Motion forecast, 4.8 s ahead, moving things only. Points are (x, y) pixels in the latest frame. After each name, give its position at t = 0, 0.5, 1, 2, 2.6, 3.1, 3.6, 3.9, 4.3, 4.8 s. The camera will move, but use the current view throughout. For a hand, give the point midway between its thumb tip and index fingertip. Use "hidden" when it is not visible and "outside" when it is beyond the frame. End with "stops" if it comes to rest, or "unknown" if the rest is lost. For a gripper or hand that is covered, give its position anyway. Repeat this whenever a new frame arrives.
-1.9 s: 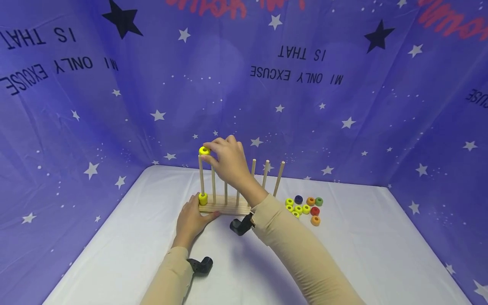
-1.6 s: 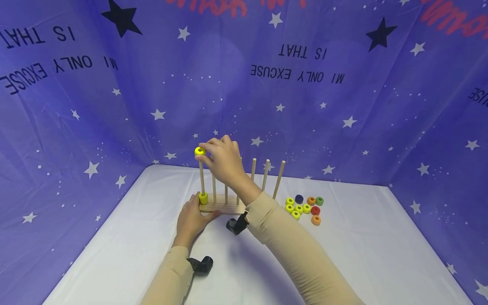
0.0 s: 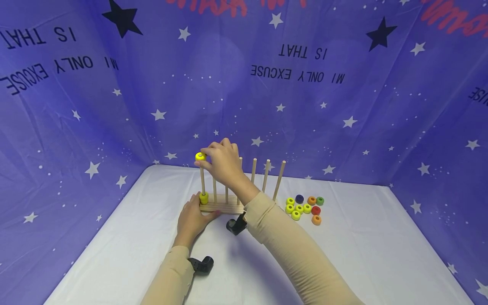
yellow ring bead: (200, 157) (202, 176) (204, 192) stops
right hand: (195, 157) (196, 158) (198, 154) (250, 162) (303, 181) (308, 199) (307, 206) stops

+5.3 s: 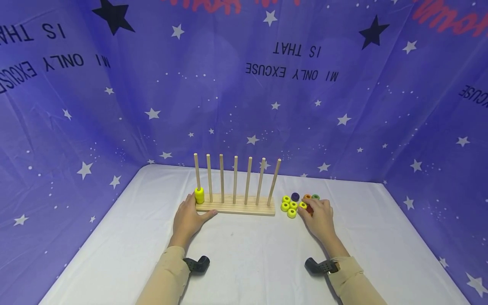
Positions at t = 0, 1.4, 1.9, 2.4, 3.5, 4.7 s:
yellow ring bead: (303, 205) (290, 150) (255, 145) (215, 148) (195, 153) (199, 187)
right hand: (300, 205) (286, 150) (250, 145) (209, 148) (189, 154) (195, 153)

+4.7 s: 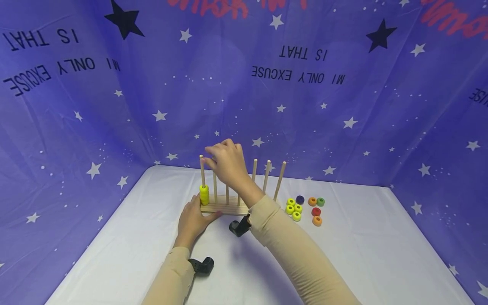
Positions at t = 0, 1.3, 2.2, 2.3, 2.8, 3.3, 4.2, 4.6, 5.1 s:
yellow ring bead: (297, 215) (297, 215) (297, 215) (297, 215) (297, 215) (296, 215) (297, 209) (299, 192) (300, 160)
right hand: (201, 155) (297, 174) (297, 210) (297, 211) (295, 214) (293, 215) (294, 209) (295, 192) (296, 161)

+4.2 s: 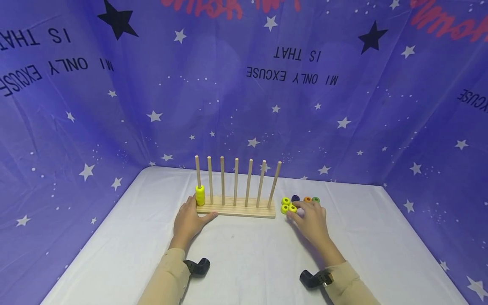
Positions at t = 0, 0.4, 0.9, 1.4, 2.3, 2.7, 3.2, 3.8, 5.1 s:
yellow ring bead: (293, 208) (294, 191) (294, 160) (274, 150) (207, 151) (197, 153) (197, 155) (196, 157) (199, 184)
right hand: (289, 209) (290, 191) (291, 161) (269, 150) (201, 151) (191, 153) (190, 155) (191, 158) (246, 164)

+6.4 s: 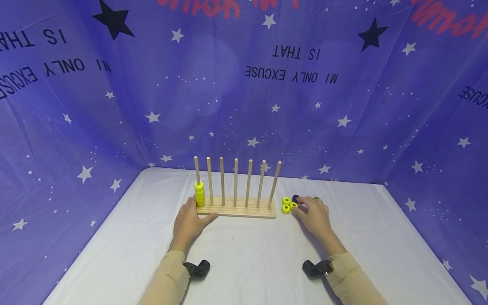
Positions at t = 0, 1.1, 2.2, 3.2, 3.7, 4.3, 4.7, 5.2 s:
yellow ring bead: (294, 206) (297, 192) (259, 144) (196, 154) (196, 156) (196, 159) (196, 161) (198, 180)
right hand: (294, 204) (294, 191) (253, 145) (190, 155) (188, 157) (190, 160) (191, 160) (203, 156)

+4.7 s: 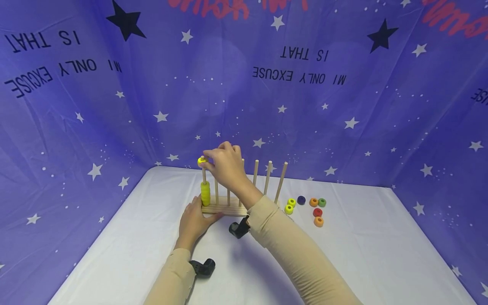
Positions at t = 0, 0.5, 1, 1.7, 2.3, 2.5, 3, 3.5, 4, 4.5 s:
yellow ring bead: (202, 161) (205, 180) stops
yellow ring bead: (288, 208) (288, 208) (288, 208) (288, 208) (288, 208) (289, 207) (289, 207) (291, 209) (291, 208) (298, 177)
right hand: (198, 159) (210, 155) (248, 157) (295, 183) (288, 204) (288, 205) (287, 206) (289, 210) (289, 208) (295, 177)

